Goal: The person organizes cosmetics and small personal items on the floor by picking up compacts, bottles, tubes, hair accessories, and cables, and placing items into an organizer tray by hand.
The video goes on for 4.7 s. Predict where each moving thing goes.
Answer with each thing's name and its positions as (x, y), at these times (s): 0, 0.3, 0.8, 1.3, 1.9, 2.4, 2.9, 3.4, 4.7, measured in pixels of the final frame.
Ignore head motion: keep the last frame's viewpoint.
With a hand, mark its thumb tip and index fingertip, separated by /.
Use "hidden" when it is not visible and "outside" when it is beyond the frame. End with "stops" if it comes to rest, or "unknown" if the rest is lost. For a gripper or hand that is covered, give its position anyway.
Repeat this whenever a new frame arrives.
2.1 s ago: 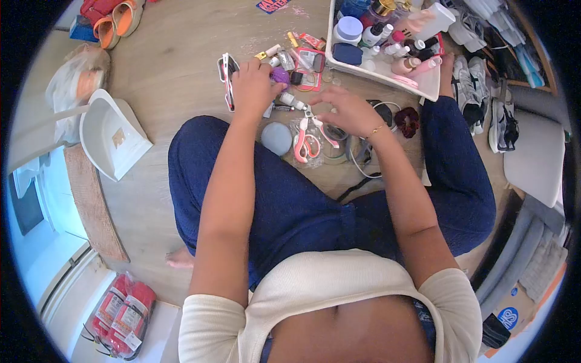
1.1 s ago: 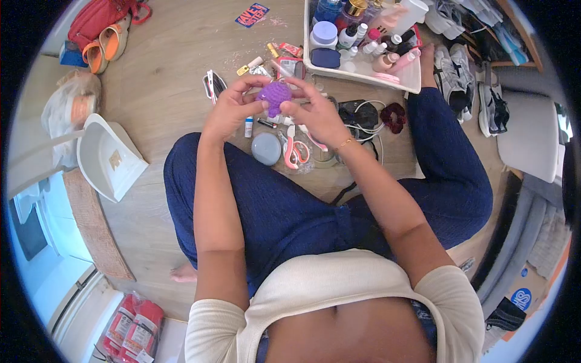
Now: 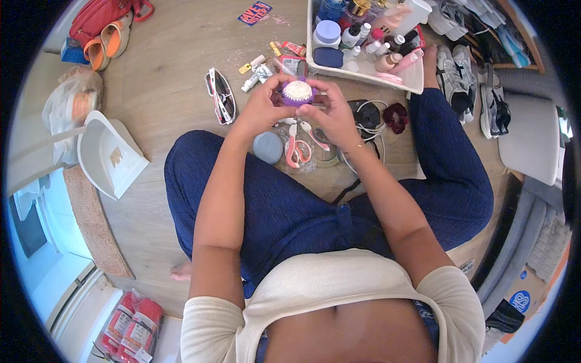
purple crocheted toy: (297, 93) (289, 86) (304, 93) (374, 60) (360, 67) stops
thin gold bangle: hidden hidden hidden hidden hidden hidden hidden (304, 75) (316, 95)
small clear tube with black cap: (282, 86) (282, 86) (282, 86) (282, 86) (282, 86) (281, 86) (286, 99) (305, 110) (305, 110)
left hand: (300, 110)/(296, 81) (296, 103)/(289, 77) (302, 101)/(301, 74) (275, 76)/(278, 72) (239, 66)/(240, 65) (224, 65)/(222, 73) (240, 68)/(235, 69) (272, 82)/(277, 77) (268, 71)/(277, 75)
right hand: (303, 107)/(310, 81) (309, 111)/(312, 98) (318, 100)/(321, 90) (380, 57)/(386, 58) (362, 61)/(368, 63) (286, 95)/(290, 90) (292, 102)/(298, 99) (315, 82)/(314, 83) (328, 87)/(320, 81)

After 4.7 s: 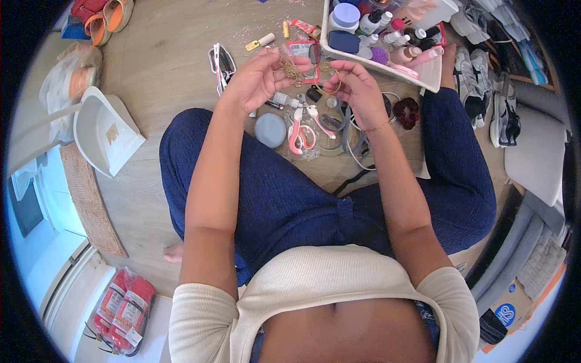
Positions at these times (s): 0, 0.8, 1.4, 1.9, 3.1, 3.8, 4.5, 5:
gold chain jewelry: (290, 68) (287, 63) (295, 66) (300, 65) (381, 45) (415, 55) hidden hidden
thin gold bangle: (328, 80) (323, 73) (318, 65) (318, 52) (426, 56) (419, 65) hidden hidden
left hand: (277, 50)/(287, 55) (269, 46)/(291, 47) (278, 47)/(301, 50) (275, 44)/(307, 47) (383, 41)/(388, 43) (416, 49)/(417, 53) (437, 63)/(437, 55) (375, 13)/(366, 9)
right hand: (341, 73)/(333, 66) (317, 83)/(315, 81) (311, 45)/(307, 38) (318, 43)/(308, 31) (441, 59)/(439, 53) (430, 66)/(425, 63) (449, 59)/(448, 54) (444, 61)/(442, 60)

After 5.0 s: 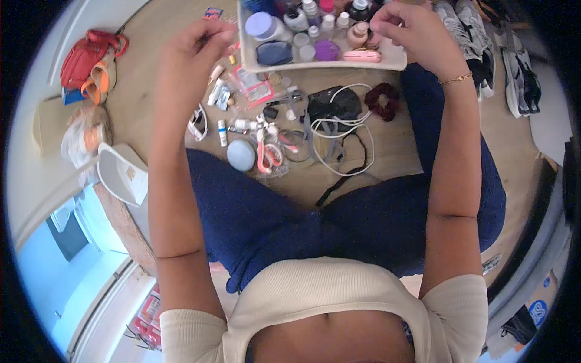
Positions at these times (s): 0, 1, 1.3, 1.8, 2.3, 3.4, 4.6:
silver nail clipper: (279, 101) (279, 106) (282, 113) hidden hidden (393, 138) (393, 138)
orange and white scissors in clear wrapper: (271, 157) (271, 157) (271, 157) (271, 157) (271, 157) (270, 156) (198, 107)
left hand: (231, 33)/(232, 29) (181, 114)/(180, 115) (182, 115)/(180, 115) (178, 113)/(180, 114) (165, 114)/(175, 109) (182, 115)/(183, 117) (183, 117)/(190, 114)
right hand: (379, 29)/(380, 27) (288, 109)/(286, 98) (289, 113)/(284, 101) (280, 104)/(281, 90) (391, 61)/(392, 56) (269, 166)/(288, 157) (261, 174)/(272, 167)

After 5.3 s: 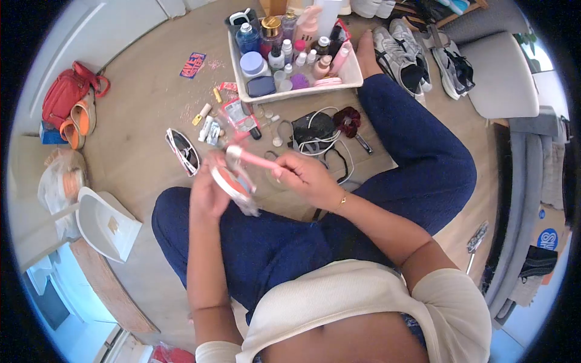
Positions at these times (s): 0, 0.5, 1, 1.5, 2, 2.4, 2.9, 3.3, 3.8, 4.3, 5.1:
orange and white scissors in clear wrapper: (231, 184) (263, 150) (274, 139) (279, 135) (283, 123) (346, 56) (351, 54) (341, 62) (331, 68) stops
pink and white pet nail clippers: (256, 160) (272, 141) (340, 63) (327, 73) stops
dark red velvet scrunchie: (347, 122) (347, 122) (347, 122) (347, 122) (347, 122) (347, 122) (347, 122) (347, 122) (347, 122) (347, 117) (287, 81)
left hand: (210, 158)/(222, 163) (243, 141)/(246, 127) (250, 136)/(253, 138) (256, 133)/(259, 137) (262, 133)/(266, 131) (278, 139)/(276, 128) (278, 139)/(280, 134) (278, 139)/(281, 134) (254, 132)/(252, 125) (183, 138)/(186, 136) (212, 131)/(218, 130)
right hand: (276, 173)/(278, 173) (303, 135)/(284, 137) (347, 53)/(340, 54) (324, 67)/(322, 66) (315, 100)/(315, 93) (366, 61)/(362, 55) (364, 51)/(361, 46) (352, 59)/(348, 55) (371, 57)/(374, 53) (351, 120)/(356, 112) (295, 83)/(293, 73)

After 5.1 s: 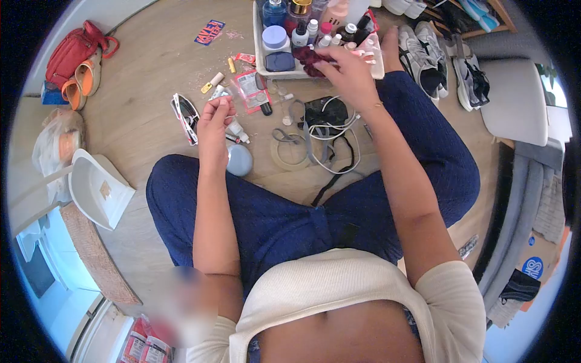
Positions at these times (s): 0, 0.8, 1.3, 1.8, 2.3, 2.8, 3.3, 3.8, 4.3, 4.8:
gray leash with black harness: (320, 132) (320, 132) (320, 131) (340, 116) (410, 120) (444, 148) (331, 147) (398, 107) (453, 82) (462, 37)
left hand: (223, 100)/(230, 99) (209, 98)/(216, 98) (210, 100)/(217, 99) (215, 101)/(222, 98) (233, 103)/(238, 101) (354, 157)/(361, 131) (310, 132)/(310, 127) (335, 44)/outside unknown
right hand: (320, 62)/(318, 52) (341, 99)/(342, 95) (319, 122)/(320, 114) (350, 123)/(354, 115) (419, 131)/(410, 109) (528, 186)/(520, 154) (349, 153)/(355, 148) (454, 148)/(461, 128) (475, 111)/(473, 56) (497, 41)/(487, 25)

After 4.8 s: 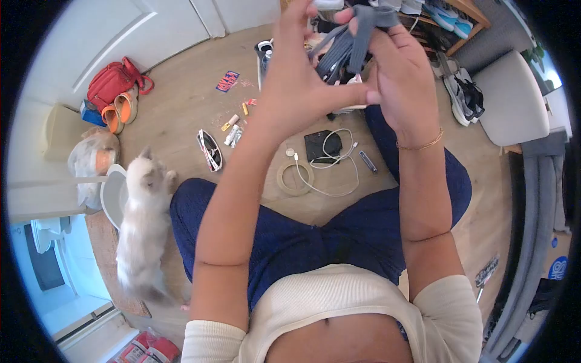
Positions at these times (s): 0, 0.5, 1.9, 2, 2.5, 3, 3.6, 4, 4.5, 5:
gray leash with black harness: (352, 44) (390, 103) (354, 81) (364, 75) (376, 31) (351, 43) (353, 52) stops
left hand: (371, 55)/(345, 21) (324, 101)/(336, 103) (361, 84)/(354, 72) (379, 81)/(367, 72) (344, 33)/(342, 22) (337, 39)/(340, 30) (341, 40)/(344, 31) (337, 41)/(341, 33) stops
right hand: (357, 31)/(348, 25) (417, 85)/(405, 76) (357, 98)/(357, 73) (374, 84)/(371, 65) (378, 34)/(373, 26) (347, 43)/(341, 36) (343, 44)/(334, 39) (350, 52)/(344, 42) (346, 52)/(343, 50) (368, 58)/(363, 52)

